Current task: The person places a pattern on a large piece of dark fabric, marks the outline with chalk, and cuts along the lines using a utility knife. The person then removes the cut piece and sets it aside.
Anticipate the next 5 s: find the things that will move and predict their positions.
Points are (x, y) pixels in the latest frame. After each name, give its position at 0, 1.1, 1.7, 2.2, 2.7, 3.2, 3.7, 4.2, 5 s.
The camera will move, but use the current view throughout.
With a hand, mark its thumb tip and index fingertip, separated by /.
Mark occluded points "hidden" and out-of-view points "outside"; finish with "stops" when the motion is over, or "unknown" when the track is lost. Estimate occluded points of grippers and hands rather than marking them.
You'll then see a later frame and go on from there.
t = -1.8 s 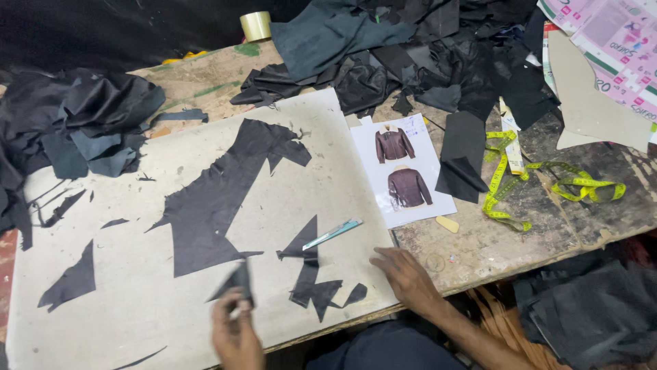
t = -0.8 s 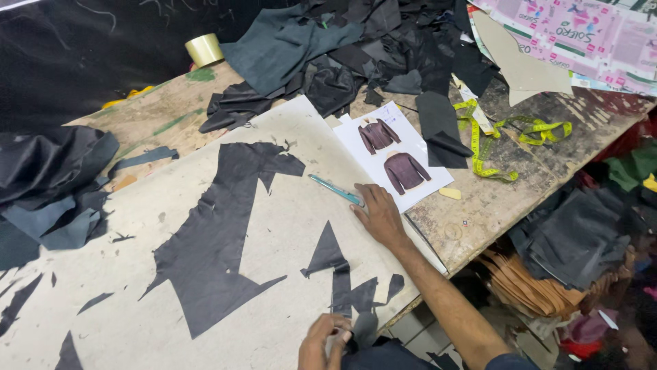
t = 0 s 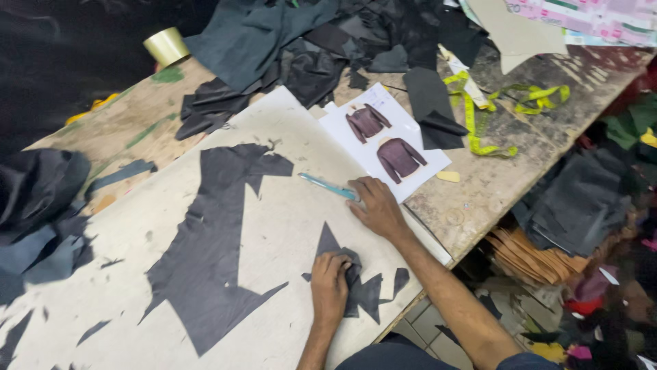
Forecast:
large jagged leather offcut: (210, 242) (178, 251) (173, 279) (131, 156) (131, 156) (131, 156) hidden hidden hidden
crumpled black leather piece: (210, 108) (210, 108) (210, 108) (203, 102) (123, 62) (138, 179) (159, 125) (136, 118) (136, 118)
glossy black leather piece: (308, 74) (308, 74) (308, 74) (308, 74) (308, 74) (308, 74) outside (167, 148) (167, 148)
small kite-shaped leather scrap: (277, 165) (277, 165) (277, 165) (277, 165) (277, 165) (277, 165) (277, 165) (277, 165) (241, 174)
left hand: (344, 265)/(346, 260) (110, 288)/(106, 290) (199, 308)/(196, 297) unknown
right hand: (350, 204)/(351, 183) (327, 217)/(325, 203) (212, 266)/(169, 269) (205, 126)/(190, 94) (131, 76)/(139, 75) (310, 78)/(327, 50) outside (238, 154)/(214, 136) (244, 182)/(233, 173)

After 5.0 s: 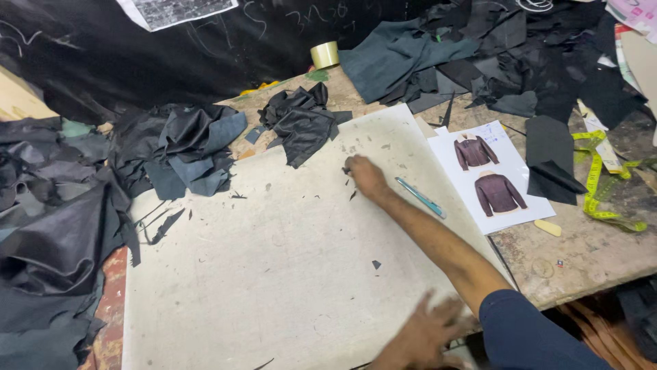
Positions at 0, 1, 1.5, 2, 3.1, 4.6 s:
teal utility knife: (421, 198) (421, 198) (422, 197) (482, 161) stops
large black leather hide: (62, 236) (62, 236) (62, 236) (62, 236) (62, 236) (313, 242)
left hand: (459, 356)/(466, 306) outside/(531, 337) (446, 278)/(419, 249) outside outside (279, 291)/(260, 287)
right hand: (349, 176)/(343, 166) (564, 328)/(563, 318) (419, 232)/(409, 211) (421, 214)/(421, 179) (192, 155)/(205, 137) (427, 225)/(450, 213)

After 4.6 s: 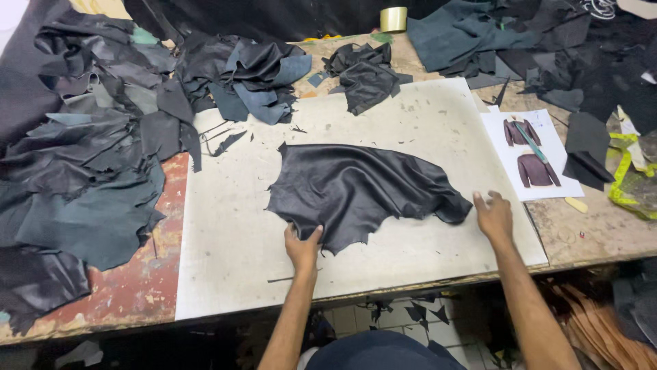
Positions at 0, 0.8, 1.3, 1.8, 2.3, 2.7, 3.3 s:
large black leather hide: (354, 190) (336, 273) (354, 268) (352, 138) (355, 214) (356, 216) (363, 217)
left hand: (319, 226)/(299, 221) (243, 335)/(237, 331) (219, 253)/(219, 246) (226, 157)/(223, 158) (260, 256)/(249, 256) (258, 261)/(253, 266) (285, 255)/(279, 248)
right hand: (467, 190)/(488, 185) (455, 297)/(450, 294) (500, 243)/(486, 240) (502, 157)/(502, 145) (499, 231)/(509, 212) (432, 221)/(446, 194) (243, 259)/(257, 230)

